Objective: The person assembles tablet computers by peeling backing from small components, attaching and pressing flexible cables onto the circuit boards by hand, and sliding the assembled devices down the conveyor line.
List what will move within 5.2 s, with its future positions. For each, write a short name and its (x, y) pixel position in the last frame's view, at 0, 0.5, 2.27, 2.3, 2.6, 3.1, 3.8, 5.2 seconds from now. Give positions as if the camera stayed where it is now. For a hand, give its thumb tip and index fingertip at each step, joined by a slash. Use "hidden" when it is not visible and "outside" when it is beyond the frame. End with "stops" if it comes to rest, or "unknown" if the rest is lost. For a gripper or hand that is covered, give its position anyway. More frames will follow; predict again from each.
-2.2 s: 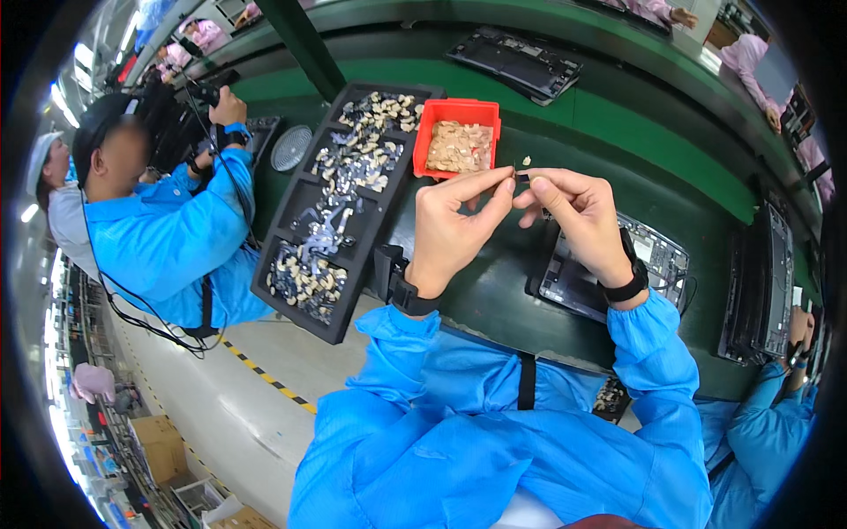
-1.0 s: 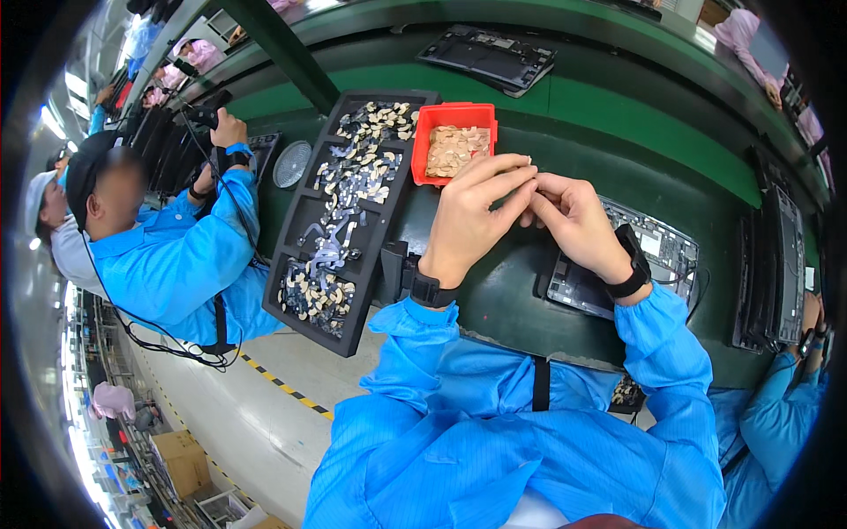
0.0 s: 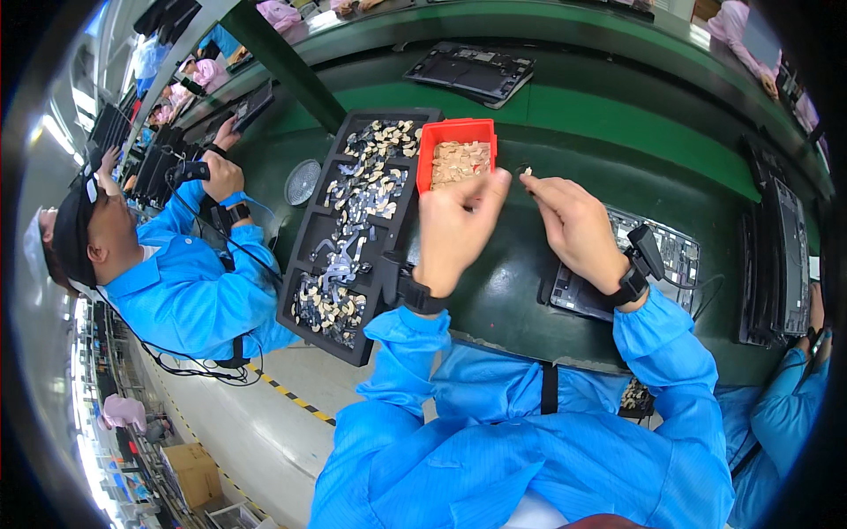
open tablet chassis with circuit board: (625, 267) (625, 267) (614, 326) (614, 326) (614, 326) (617, 326) hidden (638, 325)
small black flex cable: (525, 177) (561, 173) (657, 286) (657, 286) (657, 285) (659, 284) hidden (685, 300)
left hand: (499, 178)/(493, 180) (558, 192)/(565, 191) (636, 300)/(647, 290) (636, 300)/(647, 290) (636, 300)/(647, 289) (637, 301)/(648, 290) (638, 309)/(653, 292) (676, 307)/(685, 292)
right hand: (540, 202)/(526, 183) (567, 179)/(553, 175) (662, 285)/(659, 286) (663, 285)/(659, 286) (663, 286)/(659, 287) (664, 284)/(660, 285) (667, 287)/(664, 287) (691, 280)/(690, 266)

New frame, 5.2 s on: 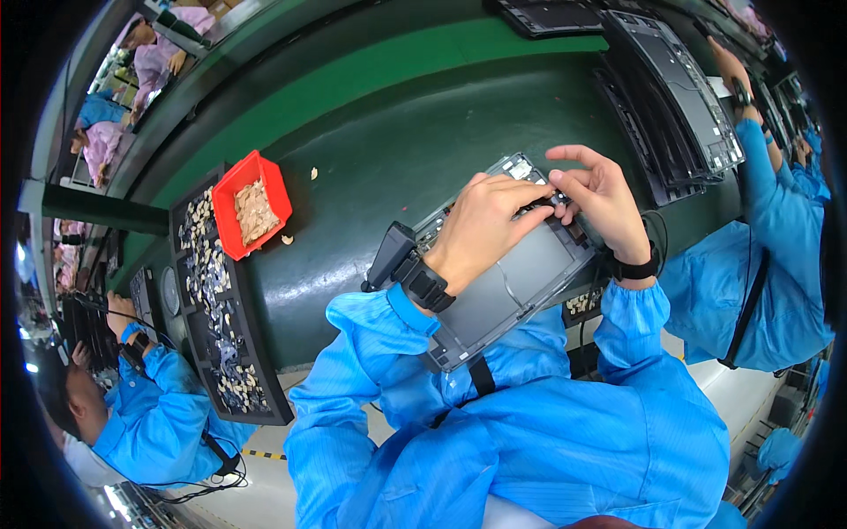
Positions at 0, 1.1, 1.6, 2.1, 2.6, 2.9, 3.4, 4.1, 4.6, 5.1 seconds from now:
open tablet chassis with circuit board: (500, 262) (494, 259) (490, 256) (477, 244) (461, 262) (425, 123) (279, 89) stops
open tablet chassis with circuit board: (549, 16) (549, 16) (549, 16) (549, 16) (549, 16) (549, 16) (490, 24) outside (505, 179) (470, 208)
left hand: (545, 215)/(550, 192) (543, 221)/(547, 210) (545, 216)/(546, 207) (557, 278)/(545, 204) (559, 312)/(559, 229) (461, 315)/(416, 235) (403, 304)/(392, 287) (330, 324)/(319, 311) (227, 288)/(219, 276) (209, 286)/(208, 276)
right hand: (552, 175)/(546, 159) (574, 169)/(573, 161) (565, 179)/(564, 172) (560, 203)/(558, 194) (565, 244)/(556, 224) (562, 83)/(552, 71) (485, 5)/(517, 6) outside (589, 200)/(583, 179) (352, 297)/(347, 283)

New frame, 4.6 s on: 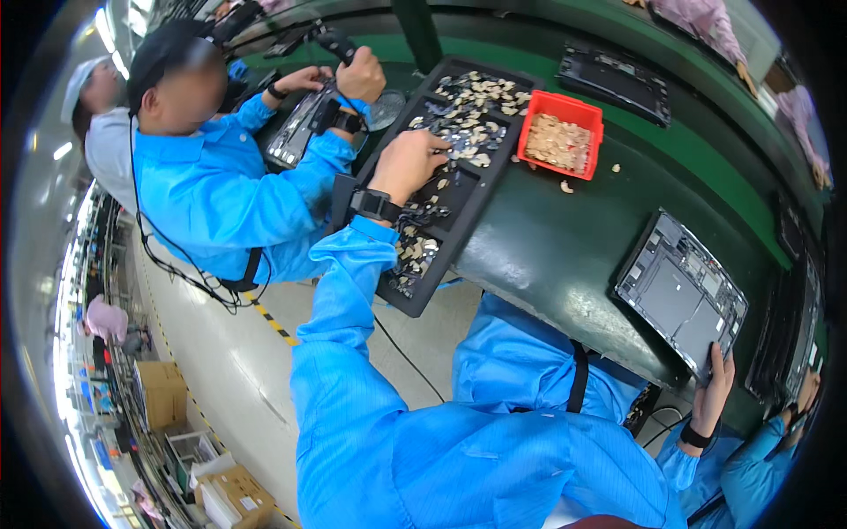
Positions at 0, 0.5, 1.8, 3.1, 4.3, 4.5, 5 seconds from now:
open tablet chassis with circuit board: (682, 291) (689, 293) (689, 293) (689, 293) (648, 336) stops
small black flex cable: (447, 149) (515, 148) (634, 226) (638, 210) (694, 323) stops
left hand: (444, 161)/(445, 146) (508, 152)/(502, 143) (622, 220)/(625, 211) (639, 231)/(637, 230) (665, 325)/(687, 316) stops
right hand: (717, 350)/(719, 335) (611, 279)/(602, 265) (652, 254)/(645, 231) (645, 256)/(657, 221) (698, 326)/(697, 326) stops

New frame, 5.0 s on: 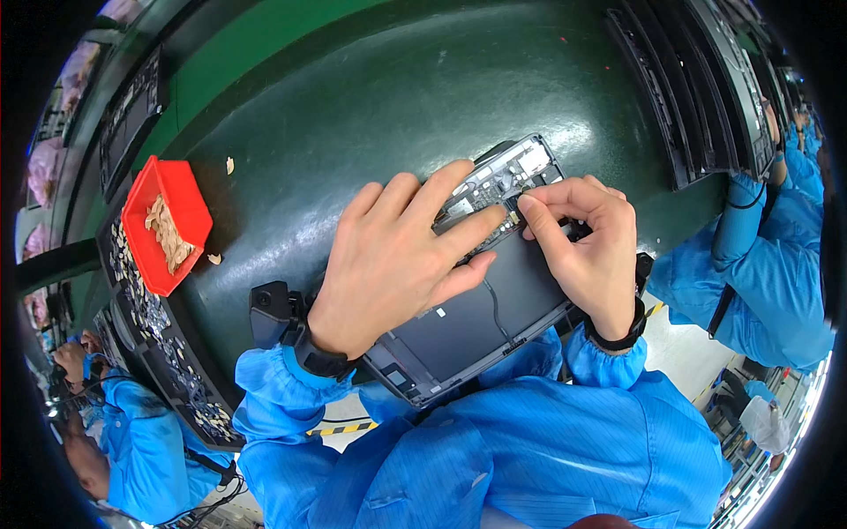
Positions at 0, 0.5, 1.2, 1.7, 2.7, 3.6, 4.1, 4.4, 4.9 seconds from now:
open tablet chassis with circuit board: (466, 272) (466, 274) (455, 289) (481, 292) (467, 271) (140, 85) stops
open tablet chassis with circuit board: outside outside outside outside outside outside outside outside (462, 229)
small black flex cable: (516, 206) (513, 208) (520, 207) (575, 200) hidden hidden hidden hidden hidden
left hand: (475, 253)/(489, 216) (475, 253)/(488, 216) (488, 252)/(489, 210) (559, 238)/(559, 212) (567, 296)/(554, 227) (416, 306)/(406, 290) (402, 324)/(390, 311) (174, 328)/(168, 319) (142, 274)/(140, 269)
right hand: (528, 201)/(533, 206) (526, 202)/(531, 207) (529, 201)/(524, 196) (592, 178)/(597, 151) (565, 224)/(564, 212) outside outside (645, 5)/outside (603, 165)/(627, 120)

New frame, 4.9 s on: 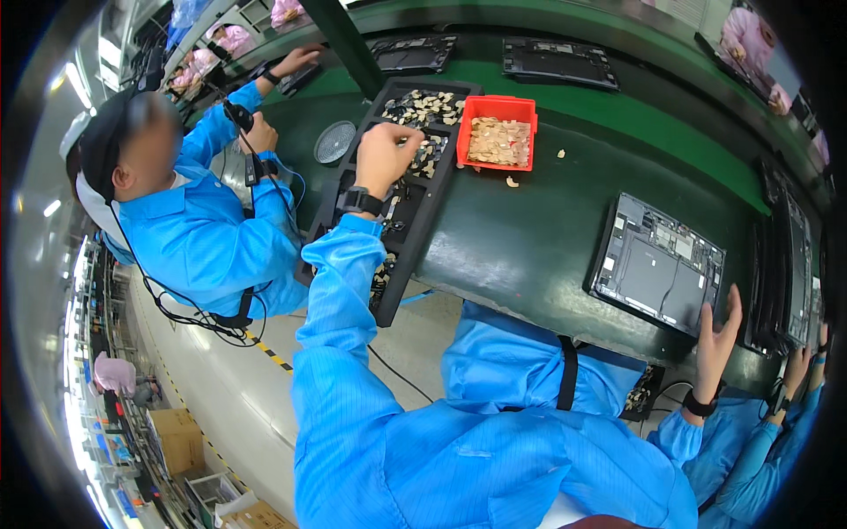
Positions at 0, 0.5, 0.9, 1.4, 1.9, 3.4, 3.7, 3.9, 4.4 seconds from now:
open tablet chassis with circuit board: (659, 264) (659, 264) (659, 264) (659, 264) (659, 264) (632, 316) stops
small black flex cable: (421, 138) (607, 217) (613, 224) (590, 180) (585, 196) (694, 302) (674, 300) stops
left hand: (421, 136)/(416, 133) (588, 252)/(591, 236) (605, 241)/(607, 222) (548, 153)/(543, 146) (577, 203)/(580, 189) (653, 311)/(676, 286) (647, 311)/(666, 293) stops
right hand: (713, 307)/(735, 288) (596, 235)/(585, 218) (615, 249)/(612, 222) (602, 194)/(591, 179) (583, 210)/(570, 200) (700, 303)/(698, 303) (678, 303)/(677, 304) stops

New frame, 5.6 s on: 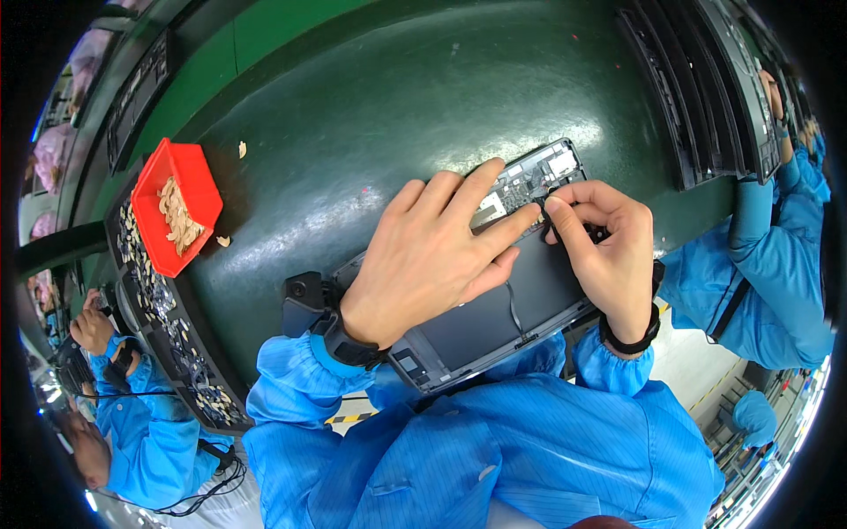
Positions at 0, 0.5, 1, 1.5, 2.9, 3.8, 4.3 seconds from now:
open tablet chassis with circuit board: (479, 268) (480, 269) (480, 270) (481, 270) (489, 282) (519, 272) (519, 269)
small black flex cable: (544, 205) (544, 206) (546, 205) (543, 205) (570, 206) (587, 216) (579, 211)
right hand: (553, 203)/(553, 203) (552, 201)/(555, 199) (556, 201)/(554, 199) (553, 202)/(554, 202) (603, 192)/(604, 161) (613, 193)/(615, 169) (608, 193)/(608, 169)

